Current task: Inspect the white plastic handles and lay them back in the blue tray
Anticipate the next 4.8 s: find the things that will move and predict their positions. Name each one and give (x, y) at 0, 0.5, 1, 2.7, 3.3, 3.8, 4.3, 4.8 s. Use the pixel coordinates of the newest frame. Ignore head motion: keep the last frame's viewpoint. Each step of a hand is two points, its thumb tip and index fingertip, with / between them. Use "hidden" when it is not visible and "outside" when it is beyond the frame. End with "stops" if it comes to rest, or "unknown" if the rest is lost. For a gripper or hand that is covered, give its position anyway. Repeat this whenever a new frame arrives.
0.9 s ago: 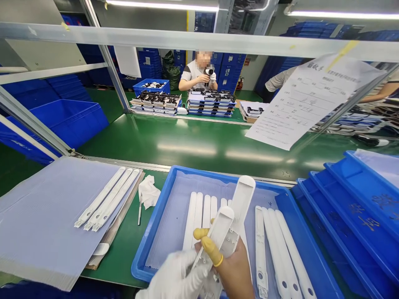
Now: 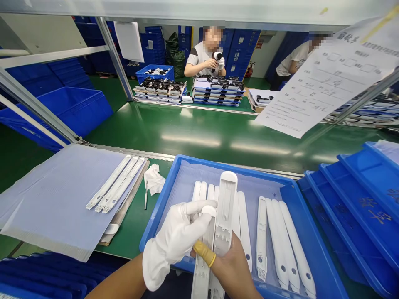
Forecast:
white plastic handle: (203, 257) (201, 259) (199, 258) (208, 250) (190, 221) (200, 226) (199, 213) (204, 223)
white plastic handle: (223, 234) (218, 235) (212, 233) (230, 227) (231, 233) (217, 231) (210, 224) (223, 231)
right hand: (192, 236)/(198, 230) (192, 235)/(196, 229) (189, 234)/(192, 222) (196, 242)/(196, 228) (236, 213)/(213, 232) (219, 206)/(206, 206) (216, 184)/(199, 185) (228, 194)/(202, 193)

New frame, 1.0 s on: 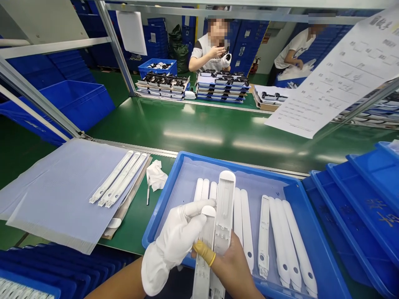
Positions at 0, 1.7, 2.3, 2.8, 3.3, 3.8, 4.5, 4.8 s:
white plastic handle: (204, 257) (225, 249) (201, 222) (211, 228) (215, 227) (221, 229) (217, 233) (223, 235)
white plastic handle: (222, 234) (257, 227) (263, 243) hidden (225, 232) hidden hidden hidden
right hand: (194, 233)/(196, 220) (201, 241)/(200, 226) (243, 213)/(218, 231) (225, 205)/(210, 204) (222, 182)/(203, 183) (235, 193)/(206, 191) (235, 210)/(223, 195) (226, 210)/(221, 195)

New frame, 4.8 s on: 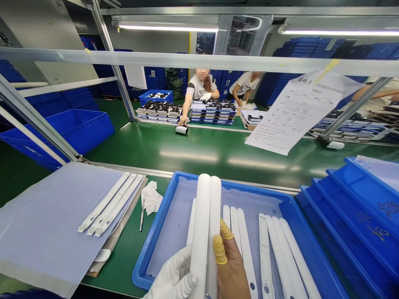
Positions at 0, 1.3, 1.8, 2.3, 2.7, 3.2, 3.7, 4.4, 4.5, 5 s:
white plastic handle: (214, 248) (180, 236) (183, 224) stops
white plastic handle: (191, 224) (191, 224) (191, 224) (189, 235) (176, 241) (188, 245) (207, 250) (194, 250) (194, 248) (199, 250)
white plastic handle: (196, 243) (196, 243) (196, 243) (196, 243) (201, 234) (223, 250) (229, 251) (208, 245) (207, 239) (208, 240)
left hand: (197, 273)/(203, 243) (168, 232)/(171, 216) (169, 238)/(172, 232) (197, 229)/(193, 226) (163, 217)/(176, 246) unknown
right hand: (214, 227)/(210, 214) (178, 221)/(182, 213) (199, 225)/(196, 215) (199, 231)/(196, 224) (194, 215)/(193, 216) (216, 238)/(200, 226) (221, 241)/(207, 228) (215, 210)/(203, 218) (212, 206)/(200, 207) (213, 203)/(200, 200)

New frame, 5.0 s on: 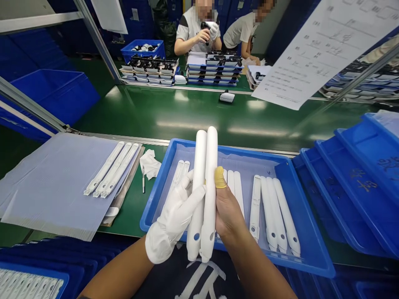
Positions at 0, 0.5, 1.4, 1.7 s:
white plastic handle: (197, 195) (197, 208) (195, 198) (197, 195)
white plastic handle: (210, 194) (217, 185) (217, 189) (212, 193)
left hand: (207, 182)/(202, 162) (211, 195)/(207, 197) (202, 188)/(202, 169) (203, 181)/(199, 162)
right hand: (215, 161)/(201, 161) (223, 165)/(211, 160) (227, 162)/(213, 178) (220, 163)/(209, 175)

